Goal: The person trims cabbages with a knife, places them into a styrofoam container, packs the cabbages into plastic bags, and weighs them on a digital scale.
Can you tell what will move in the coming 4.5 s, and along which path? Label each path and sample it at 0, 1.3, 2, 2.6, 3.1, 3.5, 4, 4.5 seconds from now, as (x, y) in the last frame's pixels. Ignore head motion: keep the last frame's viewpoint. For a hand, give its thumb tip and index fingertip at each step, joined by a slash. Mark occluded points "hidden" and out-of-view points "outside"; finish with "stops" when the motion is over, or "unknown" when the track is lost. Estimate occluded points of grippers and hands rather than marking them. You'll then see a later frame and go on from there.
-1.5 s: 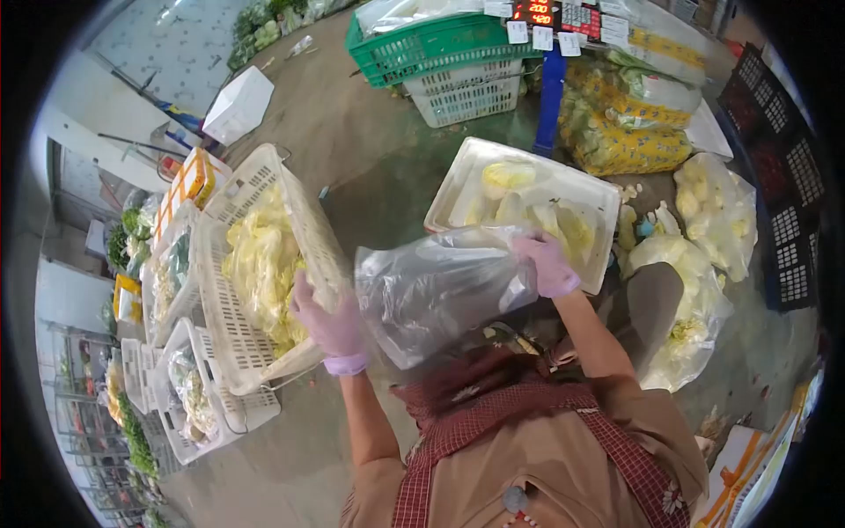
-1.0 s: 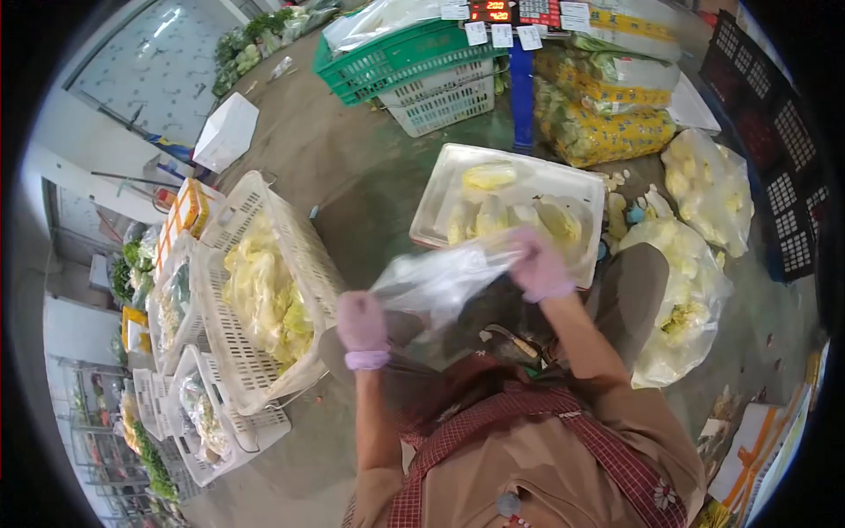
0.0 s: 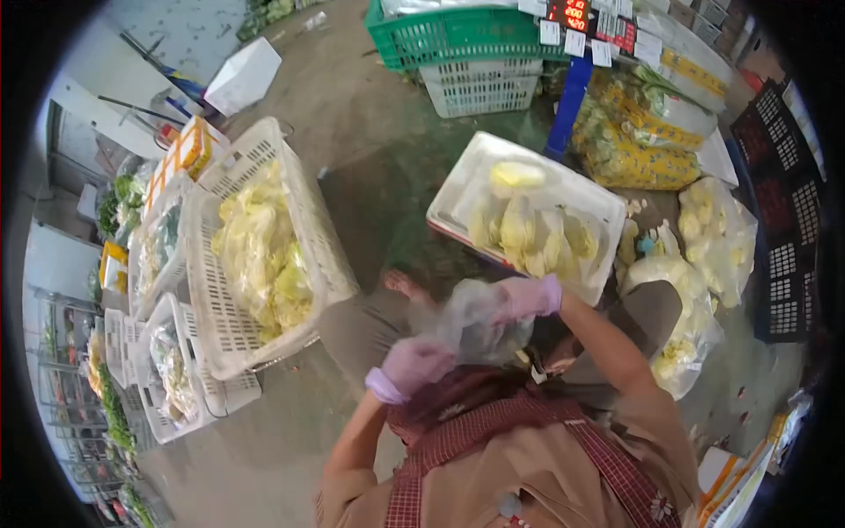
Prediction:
clear plastic bag: (473, 323) (474, 316) (471, 314) (491, 314) (485, 293) stops
pale yellow napa cabbage: (518, 227) (477, 322) (473, 322) (484, 316) (481, 302) (478, 289) (473, 293) hidden
large pale napa cabbage: (552, 239) (552, 239) (552, 239) (552, 239) (552, 239) (541, 240) (558, 255) (483, 315)
left hand: (440, 345)/(442, 350) (469, 350)/(463, 331) (432, 319)/(440, 321) (456, 322)/(465, 327) (473, 324)/(477, 321) (470, 316)/(472, 307) (467, 319)/(469, 310) (464, 320)/(474, 317)
right hand: (496, 310)/(484, 302) (476, 304)/(465, 308) (480, 307)/(470, 314) (489, 300)/(506, 298) (476, 300)/(491, 301) (521, 240)/(551, 218) (549, 254)/(551, 244) (468, 288)/(475, 294)

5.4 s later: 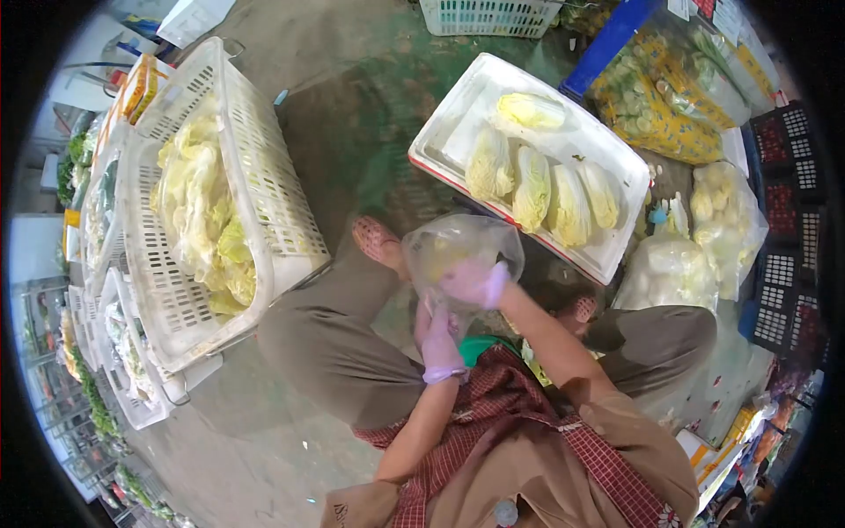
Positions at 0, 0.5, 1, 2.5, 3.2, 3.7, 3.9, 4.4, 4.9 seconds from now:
clear plastic bag: (462, 261) (461, 267) (451, 264) (424, 277) (422, 280) (423, 277) (435, 275) (437, 272) (440, 259)
plump pale napa cabbage: (490, 165) (488, 163) (466, 273) (447, 256) (446, 262) hidden hidden hidden hidden
left hand: (441, 306)/(432, 290) (443, 314)/(421, 295) (439, 312)/(415, 295) (454, 315)/(455, 301) (461, 317)/(463, 298) (434, 311)/(437, 303) (440, 312)/(440, 300) (444, 314)/(445, 305) (441, 307)/(441, 299)
right hand: (451, 277)/(456, 273) (481, 180)/(488, 139) (486, 275)/(467, 238) (434, 299)/(441, 279) (431, 302)/(436, 278) (427, 303)/(429, 278) (447, 302)/(441, 271) (439, 264)/(439, 245) (452, 250)/(458, 242)

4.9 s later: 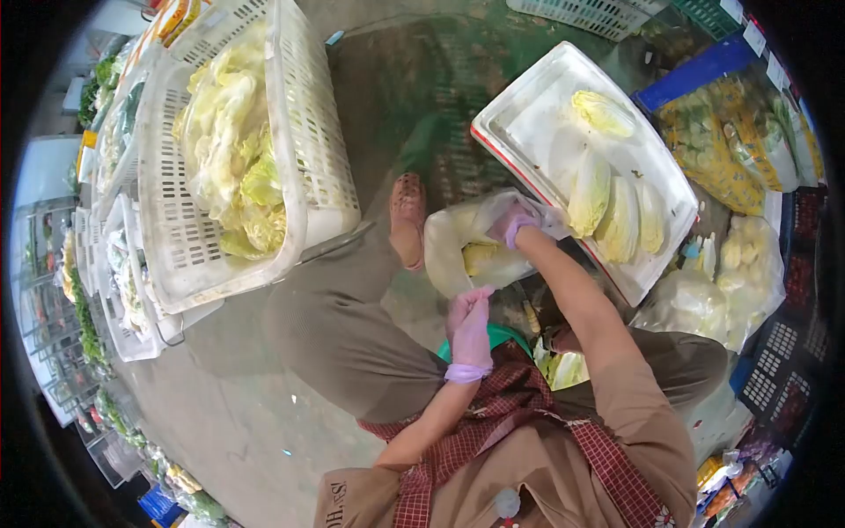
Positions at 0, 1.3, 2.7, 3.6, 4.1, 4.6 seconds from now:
clear plastic bag: (486, 244) (501, 266) (519, 266) (485, 264) (491, 253) (493, 247)
yellow-green napa cabbage: (589, 193) (601, 203) (511, 265) hidden hidden hidden
long pale napa cabbage: (619, 220) hidden (620, 212) (536, 278) (533, 295) (520, 282)
left hand: (484, 299)/(485, 291) (477, 303)/(471, 289) (477, 280)/(474, 268) (491, 288)/(492, 276) (507, 279)/(507, 274) (503, 246)/(496, 242)
right hand: (495, 235)/(502, 228) (621, 212)/(615, 196) (614, 216)/(646, 206) (576, 278)/(543, 265) (560, 286)/(540, 281) (543, 266)/(523, 263)

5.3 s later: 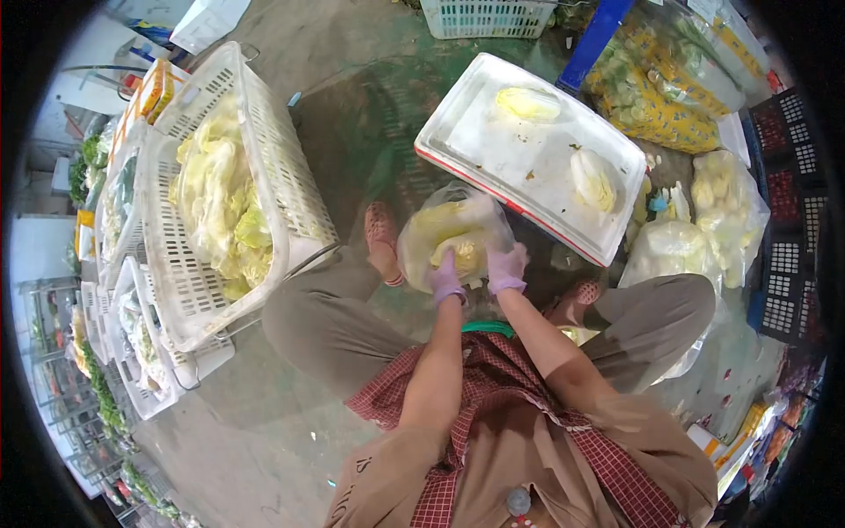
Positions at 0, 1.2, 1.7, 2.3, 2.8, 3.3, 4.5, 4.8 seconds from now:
clear plastic bag: (454, 238) (472, 249) (466, 248) (455, 251) (445, 238) (448, 224) (442, 243) (443, 267)
small pale napa cabbage: (593, 181) (593, 181) (588, 171) (439, 258) (412, 243) (418, 235) hidden hidden
small bright yellow napa cabbage: (527, 104) (527, 104) (527, 104) (527, 104) (527, 104) (521, 103) (455, 235) (469, 250)
left hand: (452, 247)/(441, 247) (414, 249)/(406, 253) (418, 269)/(423, 277) (391, 259)/(399, 265) (401, 261)/(408, 264) (413, 251)/(410, 246) (400, 258)/(408, 260) (381, 263)/(386, 265)
right hand: (483, 246)/(508, 238) (546, 233)/(547, 237) (574, 184)/(601, 159) (426, 264)/(426, 259) (414, 273)/(426, 239) (521, 115)/(523, 73) (489, 227)/(499, 211) (509, 227)/(500, 234)

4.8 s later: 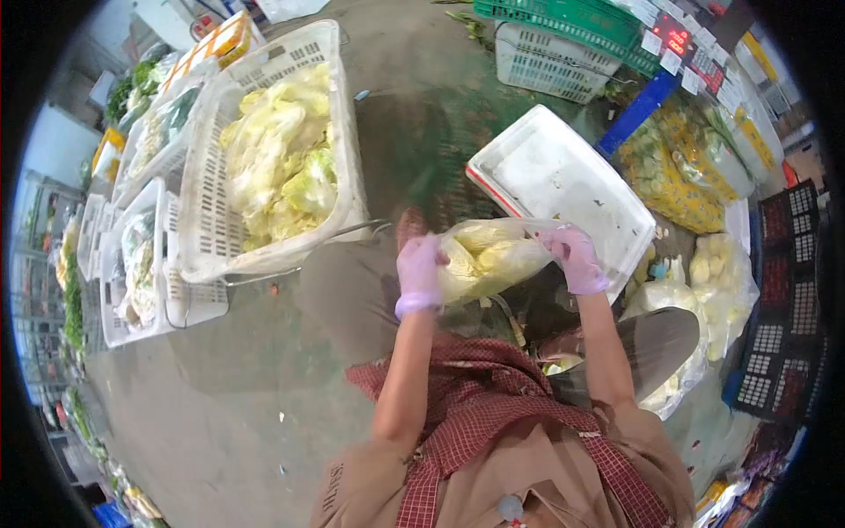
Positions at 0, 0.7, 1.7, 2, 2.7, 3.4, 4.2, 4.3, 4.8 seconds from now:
clear plastic bag: (486, 259) (492, 270) (493, 263) (496, 270) (505, 272) (509, 270) (506, 269) (506, 271) (492, 281)
left hand: (432, 243)/(436, 246) (492, 271)/(497, 259) (506, 249)/(504, 236) (493, 261)/(492, 251) (497, 260)/(495, 257) (498, 256)/(491, 255) (500, 258)/(493, 254) (498, 256)/(493, 253) (490, 270)/(481, 272)
right hand: (546, 238)/(537, 243) (507, 264)/(502, 259) (508, 244)/(512, 246) (530, 245)/(531, 244) (501, 272)/(500, 274) (494, 247)/(491, 255) (503, 249)/(502, 248) (505, 245)/(500, 241) (500, 261)/(500, 262)

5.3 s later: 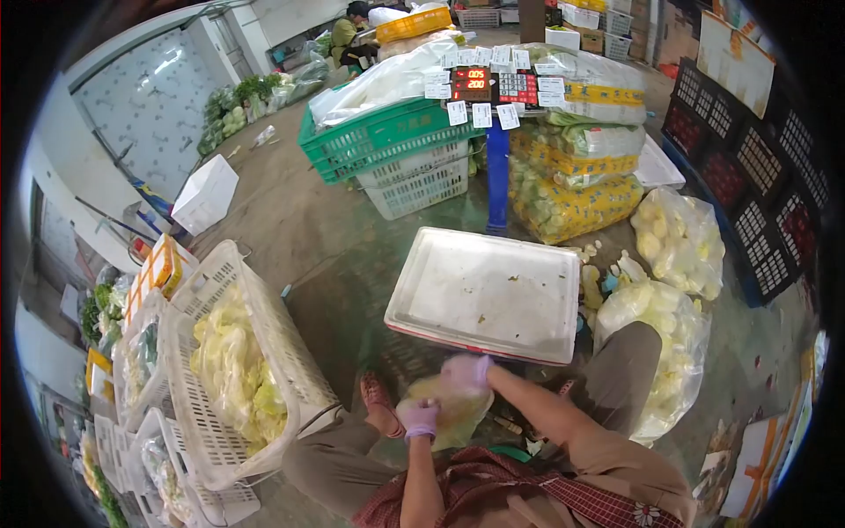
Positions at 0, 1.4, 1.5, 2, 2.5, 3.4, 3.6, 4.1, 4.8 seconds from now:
right hand: (445, 374)/(451, 373) (493, 137)/(489, 131) (450, 248)/(448, 249) (429, 406)/(425, 403) (432, 399)/(426, 398) (437, 408)/(425, 407) stops

